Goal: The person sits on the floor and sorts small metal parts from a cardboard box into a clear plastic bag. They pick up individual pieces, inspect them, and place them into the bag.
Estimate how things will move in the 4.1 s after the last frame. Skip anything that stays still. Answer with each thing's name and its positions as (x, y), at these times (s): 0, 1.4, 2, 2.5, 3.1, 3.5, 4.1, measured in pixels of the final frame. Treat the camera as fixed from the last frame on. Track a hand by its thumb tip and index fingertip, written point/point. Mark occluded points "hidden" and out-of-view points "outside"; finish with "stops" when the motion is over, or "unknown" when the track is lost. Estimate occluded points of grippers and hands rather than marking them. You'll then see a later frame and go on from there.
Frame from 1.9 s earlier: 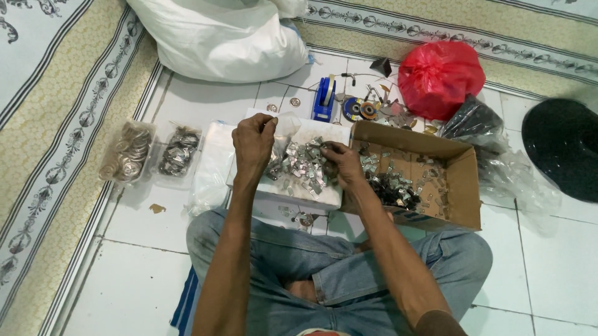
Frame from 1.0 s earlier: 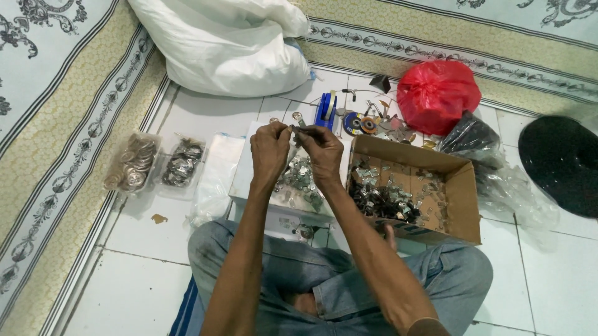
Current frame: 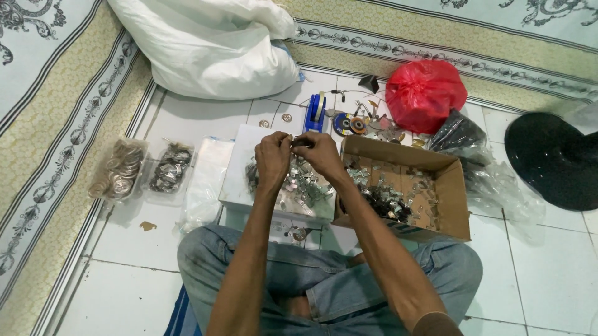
small clear plastic bag: (292, 166) (291, 168) (271, 165) (254, 167) (254, 161) (246, 158) (260, 161)
bunch of small silver metal pieces: (297, 144) (300, 152) (290, 152) (264, 159) (297, 174) (302, 180) (300, 176)
left hand: (290, 139)/(293, 140) (289, 152)/(286, 152) (260, 141)/(259, 143) (246, 147)/(234, 148) (240, 137)/(243, 142) (226, 134)/(229, 140) (242, 137)/(245, 142)
right hand: (292, 151)/(292, 142) (306, 155)/(305, 153) (289, 141)/(287, 142) (257, 141)/(256, 141) (269, 199)/(277, 173) (260, 187)/(260, 170) (293, 200)/(314, 168)

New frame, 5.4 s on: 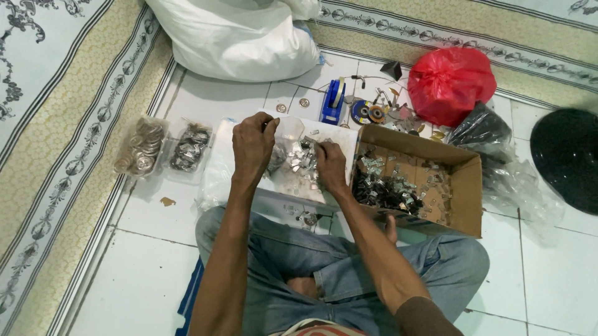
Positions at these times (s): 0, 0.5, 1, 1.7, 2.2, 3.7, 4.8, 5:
small clear plastic bag: (282, 146) (285, 139) (285, 138) (308, 136) (311, 133) (282, 142) (294, 137) (293, 139)
bunch of small silver metal pieces: (306, 156) (318, 154) (320, 158) (323, 101) (315, 103) (314, 160) (326, 167) (329, 156)
left hand: (275, 122)/(276, 125) (277, 118)/(277, 121) (277, 116)/(279, 115) (305, 117)/(307, 117) (303, 112)/(306, 112) (273, 114)/(275, 115) (288, 119)/(289, 118) (286, 119)/(287, 118)
right hand: (315, 147)/(316, 147) (327, 145)/(324, 145) (327, 142)/(327, 147) (340, 82)/(333, 88) (334, 87)/(325, 92) (310, 183)/(329, 158) (323, 164)/(326, 157) (328, 151)/(331, 143)

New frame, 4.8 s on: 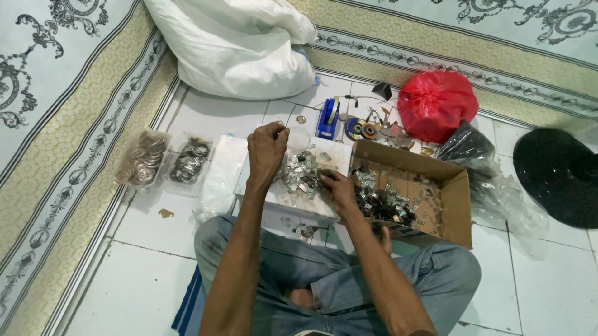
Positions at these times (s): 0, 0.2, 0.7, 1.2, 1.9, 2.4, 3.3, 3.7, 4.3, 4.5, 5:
small clear plastic bag: (292, 149) (292, 151) (294, 156) (293, 158) (285, 157) (281, 157) (283, 158) (286, 156) (293, 155) (298, 157) (299, 163)
bunch of small silver metal pieces: (322, 176) (325, 165) (299, 135) (296, 129) (299, 170) (306, 173) (305, 167) (305, 167) (326, 166) (335, 152) (303, 145)
left hand: (288, 132)/(288, 131) (286, 132)/(287, 132) (289, 132)/(292, 132) (288, 130)/(291, 131) (276, 130)/(279, 132) (271, 131)/(273, 132) (274, 131)/(277, 133) (279, 133)/(281, 134) (286, 133)/(288, 133) (293, 134)/(295, 134) (295, 137)/(297, 138)
right hand: (320, 176)/(322, 170) (324, 164)/(326, 156) (303, 142)/(295, 137) (297, 137)/(291, 131) (309, 169)/(305, 162) (356, 158)/(348, 156) (301, 183)/(308, 167) (312, 176)/(310, 171) (327, 166)/(329, 164) (338, 153)/(339, 147) (304, 147)/(297, 142)

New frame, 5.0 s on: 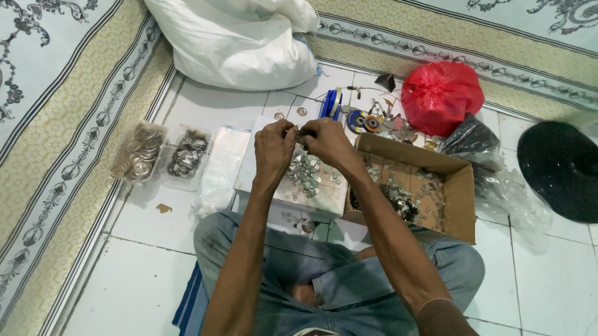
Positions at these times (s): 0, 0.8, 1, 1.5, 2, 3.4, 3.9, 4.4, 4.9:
small clear plastic bag: (298, 156) (282, 149) (285, 150) (280, 149) (289, 145) (284, 145) (298, 146) (305, 152) (292, 148)
bunch of small silver metal pieces: (303, 137) (308, 163) (312, 161) (297, 159) (298, 162) (320, 148) (309, 118) (307, 138) (309, 172)
left hand: (294, 129)/(296, 129) (272, 120)/(275, 122) (277, 121)/(281, 123) (270, 121)/(273, 123) (280, 122)/(282, 124) (271, 121)/(273, 123) (291, 121)/(294, 124) (301, 122)/(302, 125) (282, 119)/(285, 121)
right hand: (303, 139)/(296, 134) (314, 191)/(331, 172) (300, 186)/(315, 168) (290, 179)/(302, 146) (304, 170)/(300, 163) (326, 150)/(327, 145) (315, 122)/(318, 112) (303, 145)/(297, 135) (317, 131)/(317, 122)

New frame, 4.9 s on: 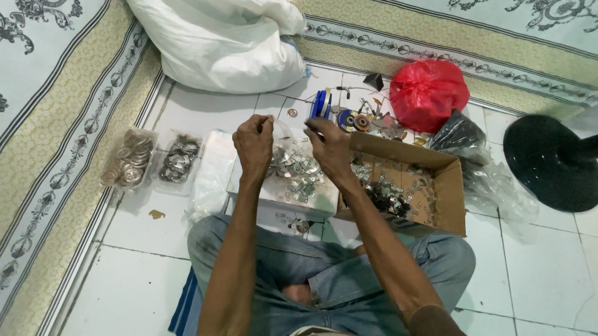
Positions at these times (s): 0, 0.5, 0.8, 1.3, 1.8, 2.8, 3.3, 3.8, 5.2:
small clear plastic bag: (281, 148) (273, 147) (269, 149) (274, 147) (273, 149) (279, 147) (271, 144) (269, 142) (269, 138)
bunch of small silver metal pieces: (299, 172) (299, 166) (293, 161) (296, 162) (292, 164) (297, 132) (276, 116) (296, 158) (301, 154)
left hand: (270, 119)/(273, 121) (263, 120)/(267, 122) (259, 120)/(263, 123) (264, 121)/(268, 125) (262, 122)/(266, 124) (271, 122)/(274, 125) (260, 116)/(264, 119) (257, 120)/(261, 121) (261, 115)/(265, 117)
right hand: (305, 131)/(305, 122) (298, 177)/(297, 170) (277, 181)/(282, 145) (290, 176)/(288, 162) (305, 159)/(299, 154) (294, 131)/(295, 123) (275, 118)/(268, 116) (288, 147)/(309, 128) (298, 145)/(300, 140)

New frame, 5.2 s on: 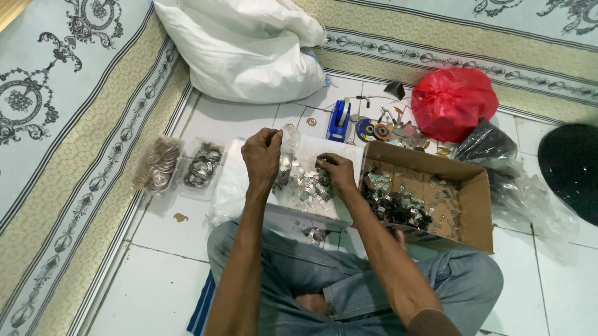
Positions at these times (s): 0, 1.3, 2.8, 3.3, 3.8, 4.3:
small clear plastic bag: (287, 157) (301, 164) (291, 157) (292, 159) (299, 159) (300, 158)
bunch of small silver metal pieces: (320, 171) (300, 138) (310, 178) (313, 175) (330, 169) (333, 160)
left hand: (279, 134)/(283, 136) (294, 135)/(296, 135) (283, 130)/(286, 133) (285, 134)/(289, 135) (294, 135)/(296, 136) (296, 135)/(297, 136)
right hand: (317, 161)/(319, 155) (297, 140)/(290, 135) (319, 187)/(315, 171) (326, 186)/(325, 170) (336, 163)/(337, 159) (337, 156)/(337, 150)

